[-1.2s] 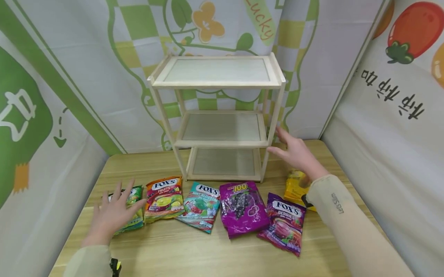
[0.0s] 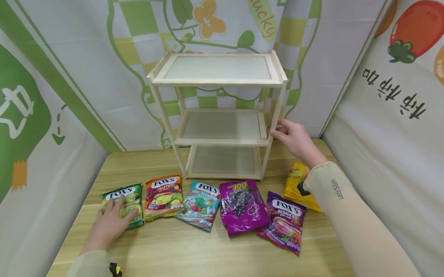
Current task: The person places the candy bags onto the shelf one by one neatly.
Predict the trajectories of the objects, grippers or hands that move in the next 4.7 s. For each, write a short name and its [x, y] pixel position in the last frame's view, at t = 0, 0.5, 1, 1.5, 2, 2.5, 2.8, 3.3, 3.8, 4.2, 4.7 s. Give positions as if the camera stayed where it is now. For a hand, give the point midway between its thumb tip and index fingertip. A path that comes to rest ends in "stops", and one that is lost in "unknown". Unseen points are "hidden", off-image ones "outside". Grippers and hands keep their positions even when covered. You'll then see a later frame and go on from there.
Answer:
green Fox's Spring Tea candy bag: [125, 206] [125, 206] [124, 207] [123, 206] [123, 207] [120, 209] [120, 209] [121, 207] [119, 205] [118, 202] [116, 197]
left hand: [126, 199] [119, 201] [117, 203] [115, 205] [109, 204] [100, 209] [106, 209] [104, 204] [100, 201] [98, 199] [94, 191]

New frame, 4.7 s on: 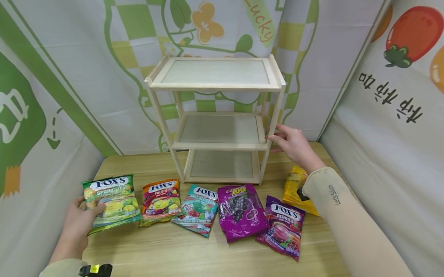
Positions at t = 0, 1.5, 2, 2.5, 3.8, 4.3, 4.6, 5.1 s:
green Fox's Spring Tea candy bag: [112, 202] [116, 190] [116, 186] [116, 183] [116, 175] [116, 172] [115, 171] [116, 167]
left hand: [90, 196] [95, 185] [98, 180] [99, 178] [98, 170] [97, 167] [97, 165] [97, 163]

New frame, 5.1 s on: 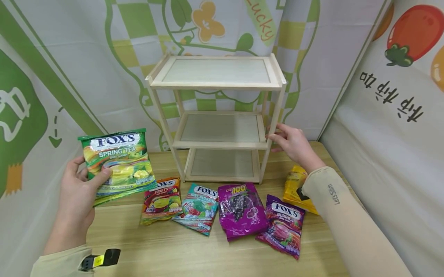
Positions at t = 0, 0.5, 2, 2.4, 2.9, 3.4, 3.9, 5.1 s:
green Fox's Spring Tea candy bag: [118, 165] [119, 163] [121, 152] [123, 149] [128, 142] [133, 137] [138, 132] [154, 117]
left hand: [99, 160] [99, 158] [99, 148] [102, 144] [106, 138] [110, 132] [116, 127] [131, 114]

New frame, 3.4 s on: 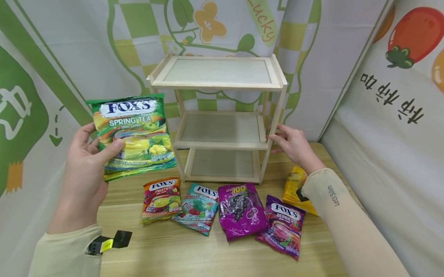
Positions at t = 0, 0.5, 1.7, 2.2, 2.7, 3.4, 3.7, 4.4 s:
green Fox's Spring Tea candy bag: [134, 136] [139, 131] [156, 117] [157, 118] [161, 113] [168, 110] [169, 109] [172, 102]
left hand: [112, 131] [118, 127] [133, 113] [133, 112] [137, 107] [143, 104] [144, 102] [150, 99]

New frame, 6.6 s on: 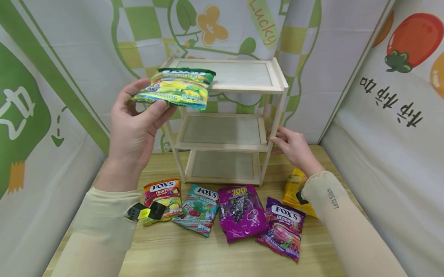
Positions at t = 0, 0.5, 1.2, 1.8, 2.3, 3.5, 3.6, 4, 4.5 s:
green Fox's Spring Tea candy bag: [177, 88] [178, 88] [180, 86] [181, 85] [182, 85] [184, 83] [184, 83] [185, 81] [187, 79]
left hand: [154, 94] [157, 95] [159, 96] [165, 98] [169, 98] [172, 95] [171, 94] [172, 91] [174, 89]

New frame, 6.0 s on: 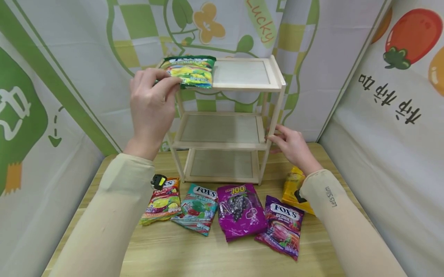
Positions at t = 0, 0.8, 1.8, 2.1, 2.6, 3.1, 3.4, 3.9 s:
left hand: [176, 82] [177, 81] [176, 81] [176, 81] [176, 83] [174, 83] [170, 86] [159, 98]

